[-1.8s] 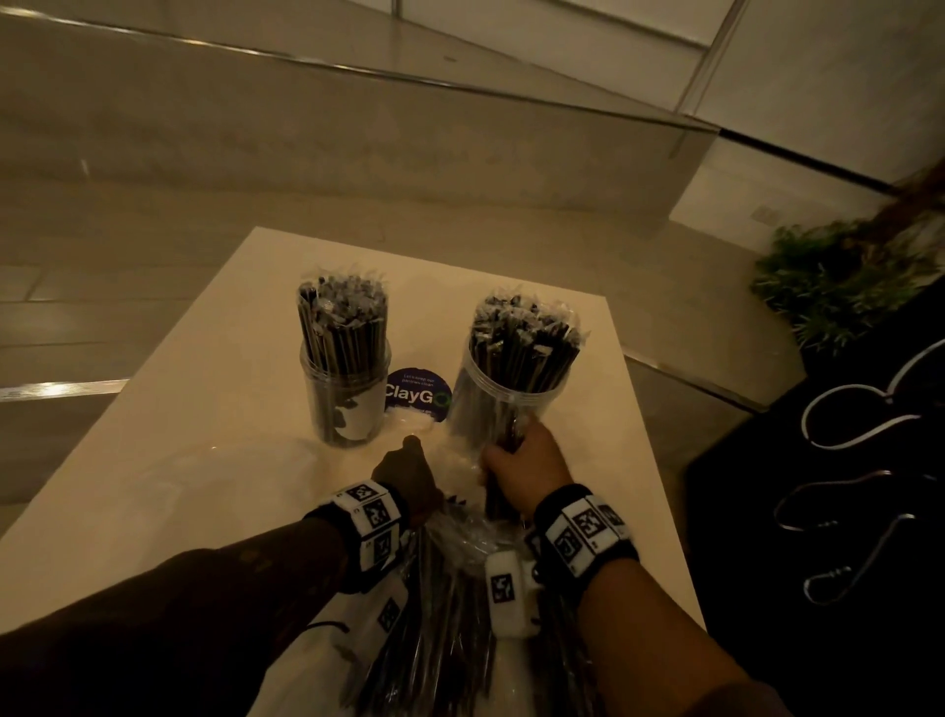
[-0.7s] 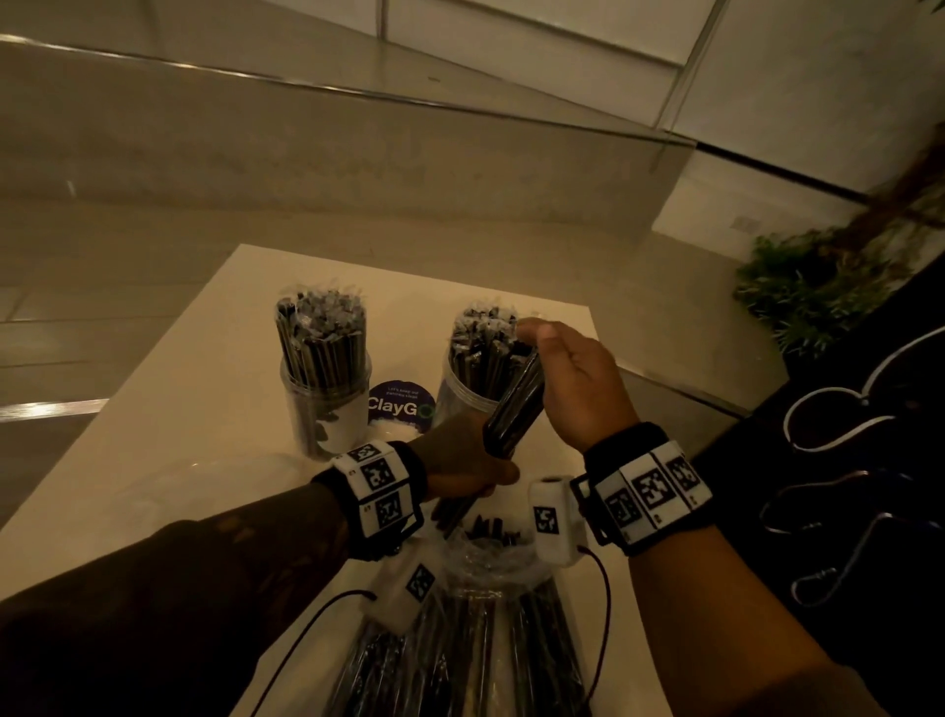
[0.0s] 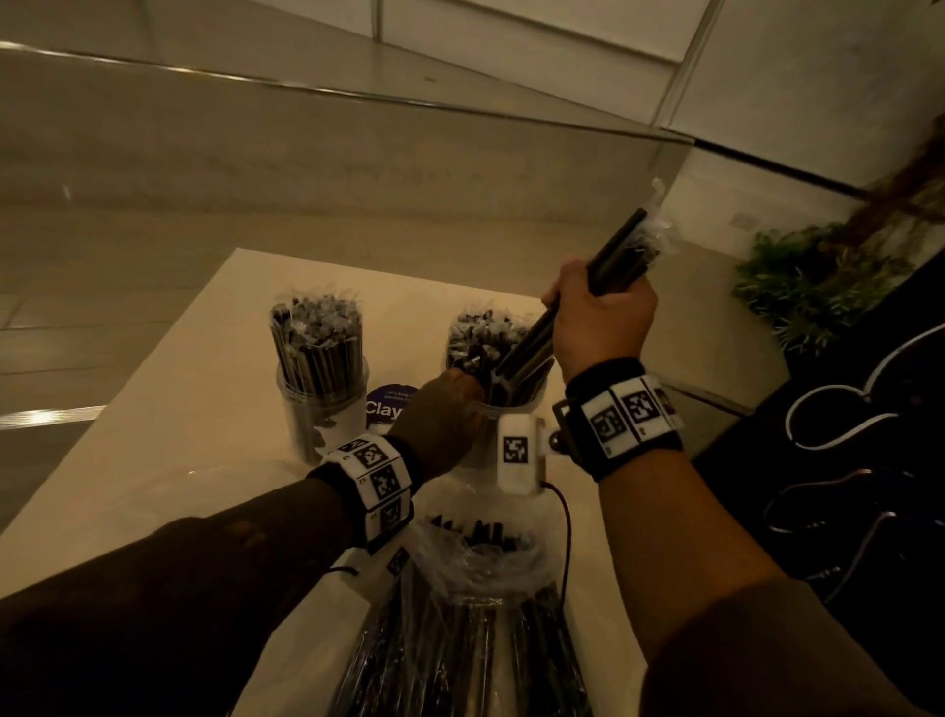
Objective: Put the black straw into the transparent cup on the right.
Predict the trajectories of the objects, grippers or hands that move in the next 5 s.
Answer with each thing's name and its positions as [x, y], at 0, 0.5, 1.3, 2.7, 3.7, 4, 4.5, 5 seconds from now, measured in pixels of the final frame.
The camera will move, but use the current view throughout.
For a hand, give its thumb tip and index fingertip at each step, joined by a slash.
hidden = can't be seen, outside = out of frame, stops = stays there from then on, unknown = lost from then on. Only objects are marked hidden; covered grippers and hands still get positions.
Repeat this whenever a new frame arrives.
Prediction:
bunch of wrapped black straws: [569, 310] [509, 347] hidden hidden hidden hidden hidden hidden
bunch of wrapped black straws: hidden hidden hidden [494, 415] [587, 374] [569, 309] [537, 325] [516, 352]
left hand: [485, 402]/[480, 401] [496, 390]/[497, 373] [466, 421]/[439, 424] [522, 468]/[513, 430] [536, 458]/[520, 401] [513, 417]/[503, 361] [505, 398]/[490, 373] [507, 396]/[493, 374]
right hand: [573, 260]/[569, 269] [474, 340]/[510, 328] [492, 385]/[502, 406] [494, 357]/[498, 362] [568, 335]/[572, 347] [555, 271]/[556, 273] [520, 287]/[526, 284] [522, 253]/[570, 229]

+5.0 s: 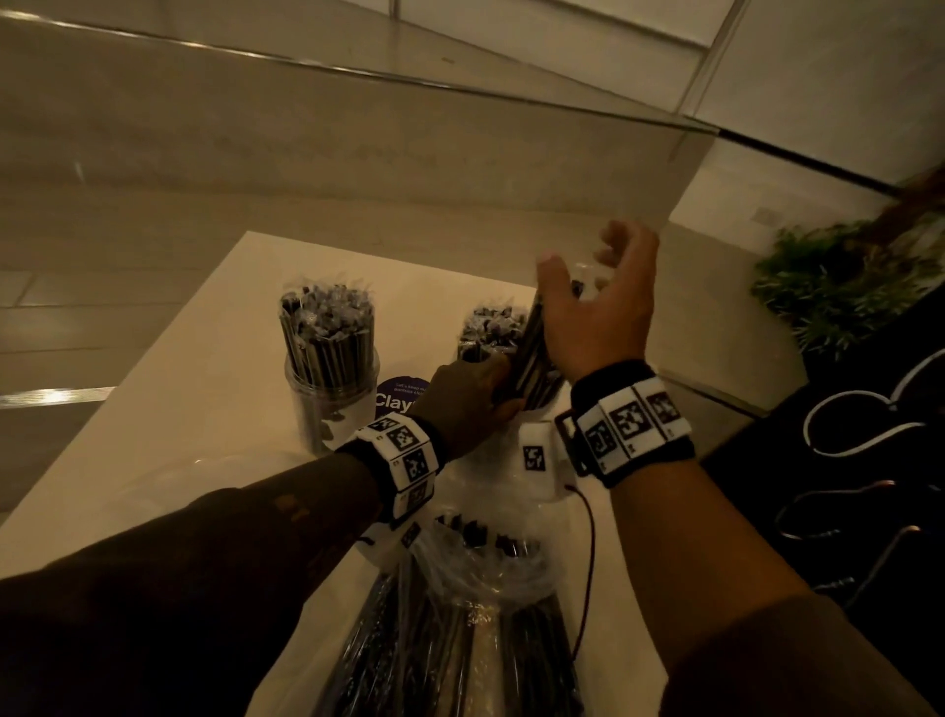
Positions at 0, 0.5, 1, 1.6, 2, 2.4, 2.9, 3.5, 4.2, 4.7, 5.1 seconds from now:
bunch of wrapped black straws: hidden hidden hidden [461, 512] [519, 474] [524, 440] [527, 436] [589, 342] [546, 335] hidden hidden
clear plastic straw bag: [464, 621] [464, 621] [464, 621] [432, 632] [447, 650] [457, 632] stops
left hand: [524, 396]/[509, 372] [506, 404]/[493, 398] [457, 461]/[425, 428] [424, 498]/[406, 474] [436, 499]/[407, 474] [542, 491]/[559, 465] [542, 479]/[531, 470] [520, 426]/[513, 382] [517, 394]/[510, 372] [505, 404]/[497, 396] [438, 486]/[392, 456]
right hand: [549, 248]/[601, 222] [508, 314]/[535, 261] [490, 392]/[500, 423] [430, 520]/[441, 533] [506, 420]/[508, 429] [514, 385]/[516, 384] [553, 341]/[532, 349] [608, 275]/[601, 291] [508, 308]/[549, 296] [492, 347]/[511, 316] [471, 497]/[481, 516]

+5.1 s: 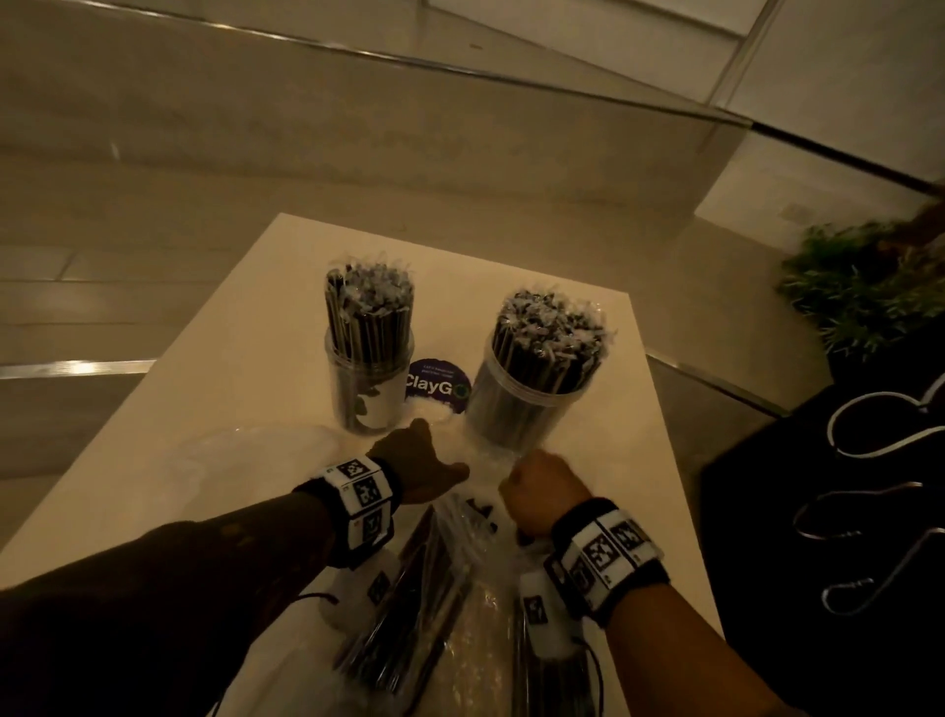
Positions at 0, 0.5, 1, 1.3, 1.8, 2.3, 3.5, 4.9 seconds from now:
bunch of wrapped black straws: hidden [473, 498] [542, 437] [541, 412] [547, 418] [614, 369] hidden hidden
clear plastic straw bag: [472, 606] [445, 606] [469, 608] [482, 606] [482, 606] [482, 606] [482, 606] [444, 603]
left hand: [466, 464]/[420, 433] [452, 490]/[432, 505] [454, 477]/[427, 491] [547, 488]/[553, 422] [551, 470]/[541, 439] [569, 442]/[559, 380] [542, 386]/[530, 374] [434, 489]/[428, 468]
right hand: [499, 475]/[508, 493] [445, 504]/[445, 506] [540, 366]/[550, 370] [550, 346]/[564, 352] [612, 316]/[576, 305] [613, 309]/[617, 322] [568, 271]/[633, 231] [436, 507]/[439, 492]

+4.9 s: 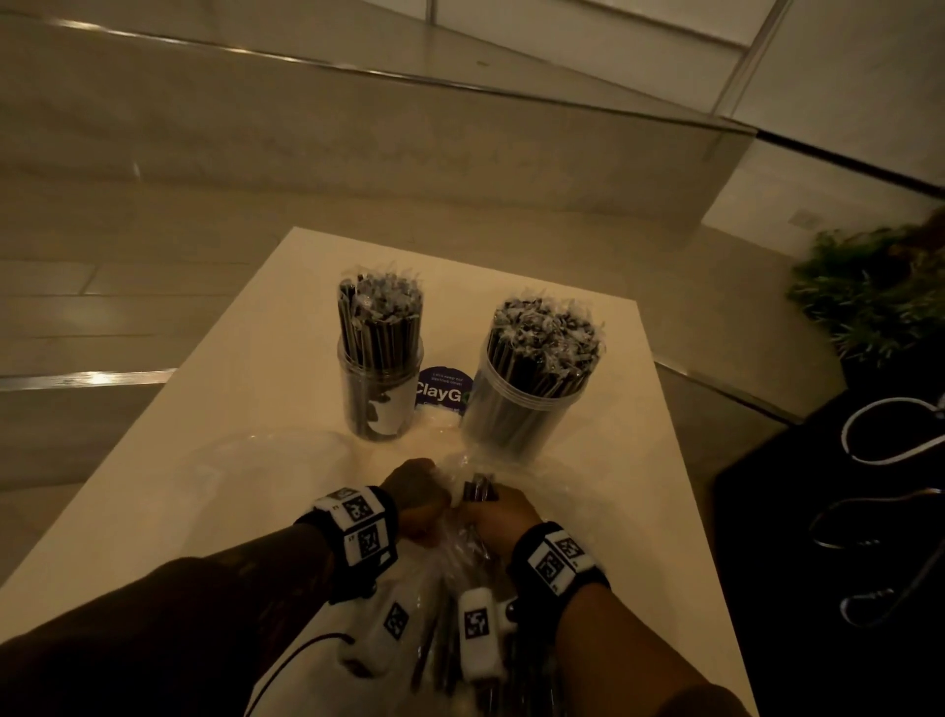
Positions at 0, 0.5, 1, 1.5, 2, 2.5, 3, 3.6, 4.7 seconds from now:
bunch of wrapped black straws: [478, 500] [545, 439] [549, 415] [565, 383] [625, 307] [600, 310] [595, 300] [597, 316] [562, 353]
clear plastic straw bag: [455, 606] [474, 604] [482, 602] stops
left hand: [445, 493]/[438, 473] [456, 488]/[427, 458] [553, 459]/[546, 447] [593, 388]/[593, 367] [540, 390]/[523, 388] [541, 389]/[522, 386] [546, 398]/[517, 379] [550, 393]/[526, 377] [549, 402]/[522, 391]
right hand: [447, 511]/[449, 497] [544, 384]/[553, 385] [596, 300]/[580, 282] [531, 359]/[537, 359] [612, 271]/[619, 271] [583, 281]/[585, 285] [578, 274]/[587, 266] [571, 311]/[570, 317] [557, 240]/[569, 218]

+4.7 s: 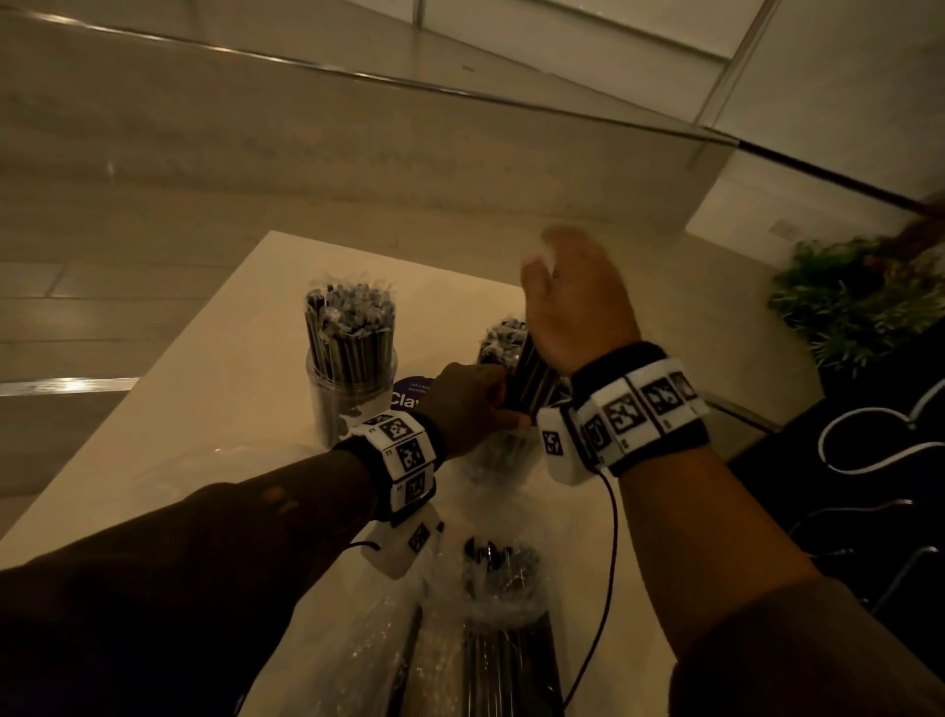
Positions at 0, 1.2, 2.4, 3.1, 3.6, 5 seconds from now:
bunch of wrapped black straws: hidden hidden [495, 492] [528, 418] [552, 418] [574, 330]
clear plastic straw bag: [455, 628] [426, 629] [445, 627] [456, 630] stops
left hand: [524, 418]/[497, 406] [424, 510]/[411, 519] [414, 500]/[398, 496] [524, 472]/[517, 453] [557, 468]/[555, 415] [522, 407]/[507, 402]
right hand: [529, 255]/[543, 232] [422, 511]/[436, 537] [473, 478]/[476, 473] [611, 308]/[579, 287] [554, 369]/[553, 377] [557, 271]/[579, 272]

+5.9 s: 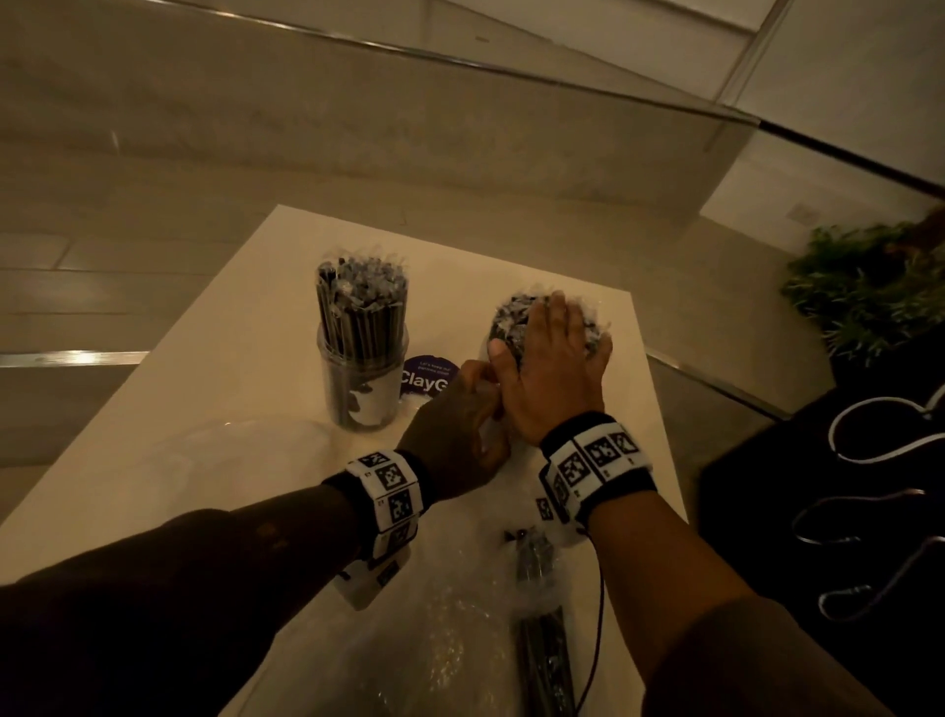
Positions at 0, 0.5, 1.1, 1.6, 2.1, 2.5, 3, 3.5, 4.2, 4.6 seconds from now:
bunch of wrapped black straws: [542, 628] hidden hidden [519, 436] [506, 380] [603, 380] [547, 355] [559, 355] [632, 318] [623, 287]
clear plastic straw bag: [465, 614] [465, 614] [439, 604] [467, 577] [482, 569] [480, 578] stops
left hand: [516, 435]/[505, 406] [431, 477]/[428, 457] [431, 463]/[417, 452] [419, 472]/[408, 447] [438, 477]/[417, 432] [434, 485]/[407, 436] [549, 411]/[551, 384] [586, 373]/[597, 344] [532, 397]/[517, 383] [541, 381]/[522, 362]
right hand: [497, 343]/[536, 301] [473, 535]/[481, 533] [481, 533]/[501, 518] [505, 422]/[505, 414] [479, 358]/[482, 351] [659, 255]/[667, 261] [604, 255]/[618, 242] [516, 330]/[523, 317] [624, 285]/[633, 284] [618, 262]/[622, 261]

